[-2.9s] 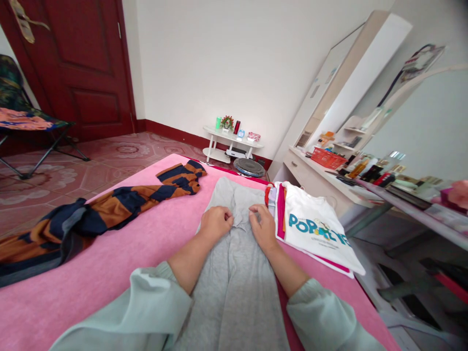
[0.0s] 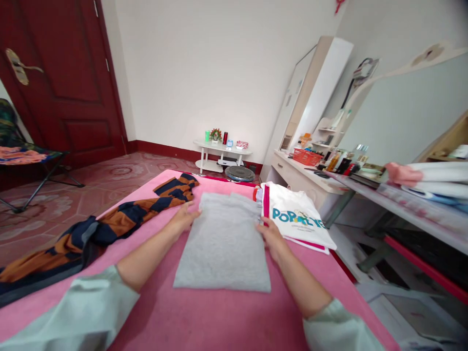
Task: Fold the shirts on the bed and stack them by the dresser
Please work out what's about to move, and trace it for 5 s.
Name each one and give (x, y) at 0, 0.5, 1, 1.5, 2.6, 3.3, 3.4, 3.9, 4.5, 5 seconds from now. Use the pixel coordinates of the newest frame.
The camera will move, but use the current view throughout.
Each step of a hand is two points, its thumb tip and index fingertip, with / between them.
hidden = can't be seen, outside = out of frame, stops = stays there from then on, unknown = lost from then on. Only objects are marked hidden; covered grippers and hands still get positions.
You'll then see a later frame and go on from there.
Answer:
gray shirt: (225, 242) (224, 244) (224, 248) (227, 249) (226, 240) (226, 240) (226, 241) (232, 242) (227, 244) (179, 241)
left hand: (206, 207)/(199, 201) (208, 217)/(207, 206) (219, 209)/(222, 205) (230, 223)/(231, 211) (220, 248)/(216, 228) (197, 248)/(183, 245) (198, 248)/(183, 248) (211, 260)/(217, 247) (216, 268)/(221, 264) (162, 227)/(166, 227)
right hand: (256, 221)/(258, 216) (249, 226)/(248, 218) (242, 215)/(242, 203) (234, 207)/(234, 204) (236, 241)/(239, 226) (255, 248)/(261, 245) (254, 249)/(263, 252) (251, 248)/(255, 243) (204, 221)/(212, 217) unknown

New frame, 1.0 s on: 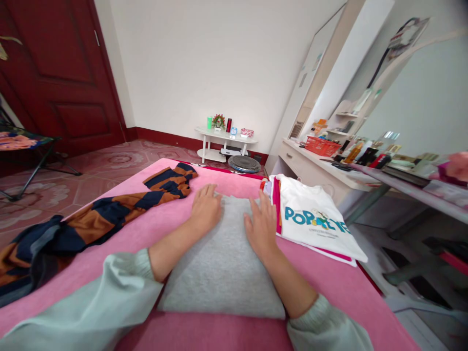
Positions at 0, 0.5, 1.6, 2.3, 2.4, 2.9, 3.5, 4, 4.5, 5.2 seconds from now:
gray shirt: (225, 255) (230, 256) (228, 247) (228, 247) (228, 249) (236, 253) (229, 256) (149, 274) outside (229, 316)
left hand: (220, 208)/(223, 201) (234, 224)/(235, 209) (220, 259)/(216, 231) (190, 261)/(173, 254) (191, 262)/(173, 259) (207, 280)/(215, 261) (213, 292)/(221, 285) (123, 250)/(133, 246) outside (189, 261)/(194, 253)
right hand: (248, 216)/(248, 200) (238, 204)/(238, 200) (240, 249)/(244, 229) (265, 261)/(273, 255) (264, 262)/(274, 264) (261, 262)/(265, 254) (200, 223)/(212, 218) unknown

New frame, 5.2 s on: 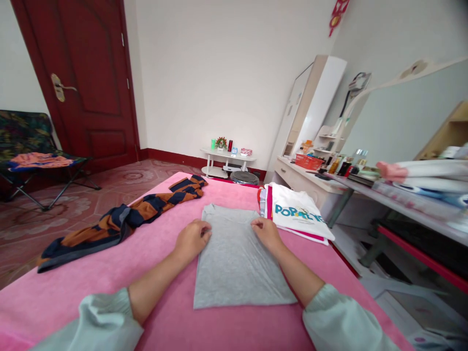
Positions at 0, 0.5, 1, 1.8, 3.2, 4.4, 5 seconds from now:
gray shirt: (236, 256) (227, 257) (226, 253) (228, 252) (236, 262) (228, 255) (236, 249)
left hand: (209, 233)/(212, 229) (209, 231)/(209, 219) (210, 232)/(216, 224) (206, 236)/(212, 229) (213, 239)/(218, 225) (208, 225)/(207, 215) (206, 215)/(209, 213)
right hand: (255, 226)/(250, 225) (217, 206)/(208, 203) (214, 201)/(213, 204) (226, 192)/(226, 192) (249, 212)/(249, 212) (234, 251)/(230, 237) (222, 299)/(207, 294)

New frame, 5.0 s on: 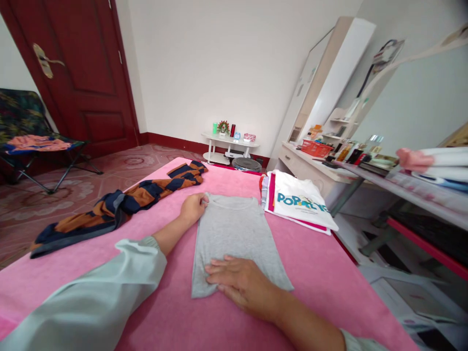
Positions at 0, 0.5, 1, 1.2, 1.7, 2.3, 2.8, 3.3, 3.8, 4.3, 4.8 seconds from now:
gray shirt: (235, 240) (241, 265) (241, 265) (241, 265) (241, 265) (248, 270) (278, 280) (261, 240) (274, 199) (297, 186) (299, 188)
left hand: (205, 203)/(208, 200) (229, 242)/(234, 226) (215, 213)/(212, 202) (210, 218)/(207, 208) (208, 229)/(195, 233) (203, 249)/(198, 249) (252, 235)/(253, 234) (284, 282)/(286, 276) (203, 205)/(205, 206) stops
right hand: (219, 289)/(203, 283) (230, 252)/(221, 256) (227, 247)/(227, 227) (236, 240)/(230, 230) (260, 232)/(270, 232) (266, 239)/(264, 226) (261, 229)/(255, 225) (254, 232)/(252, 218) (281, 186)/(277, 183) (303, 175)/(303, 176) (307, 191)/(311, 189)

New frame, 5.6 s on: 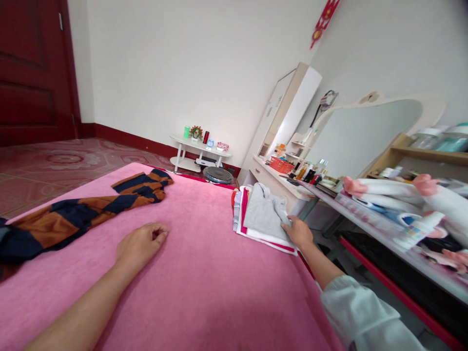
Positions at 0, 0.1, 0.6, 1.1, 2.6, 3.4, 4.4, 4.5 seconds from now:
orange and navy striped shirt: (73, 214) (73, 214) (73, 214) (73, 214) (73, 214) (73, 214) (73, 214) (36, 226)
left hand: (165, 232)/(166, 231) (165, 233)/(167, 231) (165, 232)/(166, 231) (164, 232)/(166, 231) (164, 232)/(166, 231) (164, 233)/(167, 231) (103, 224)/(99, 201) (90, 226)/(77, 205)
right hand: (284, 223)/(288, 217) (292, 217)/(292, 210) (290, 220)/(287, 217) (256, 192)/(259, 182) (277, 204)/(281, 199) (252, 221)/(259, 211) (178, 280)/(182, 256) (178, 281)/(182, 256)

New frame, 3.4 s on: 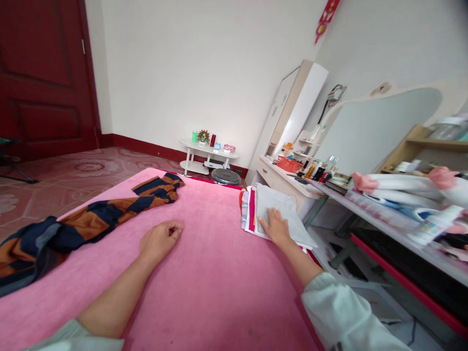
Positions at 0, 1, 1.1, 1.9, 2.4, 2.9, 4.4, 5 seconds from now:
orange and navy striped shirt: (88, 222) (88, 222) (74, 224) (195, 226) (191, 230) (208, 237) (230, 218) (210, 266)
left hand: (179, 229)/(182, 228) (130, 220)/(126, 201) (119, 223)/(109, 205) (190, 234)/(194, 228) (196, 236)/(190, 236) (201, 220)/(194, 221) (65, 175)/(119, 172) (169, 221)/(165, 209)
right hand: (260, 219)/(267, 210) (194, 271)/(196, 250) (194, 271)/(196, 250) unknown

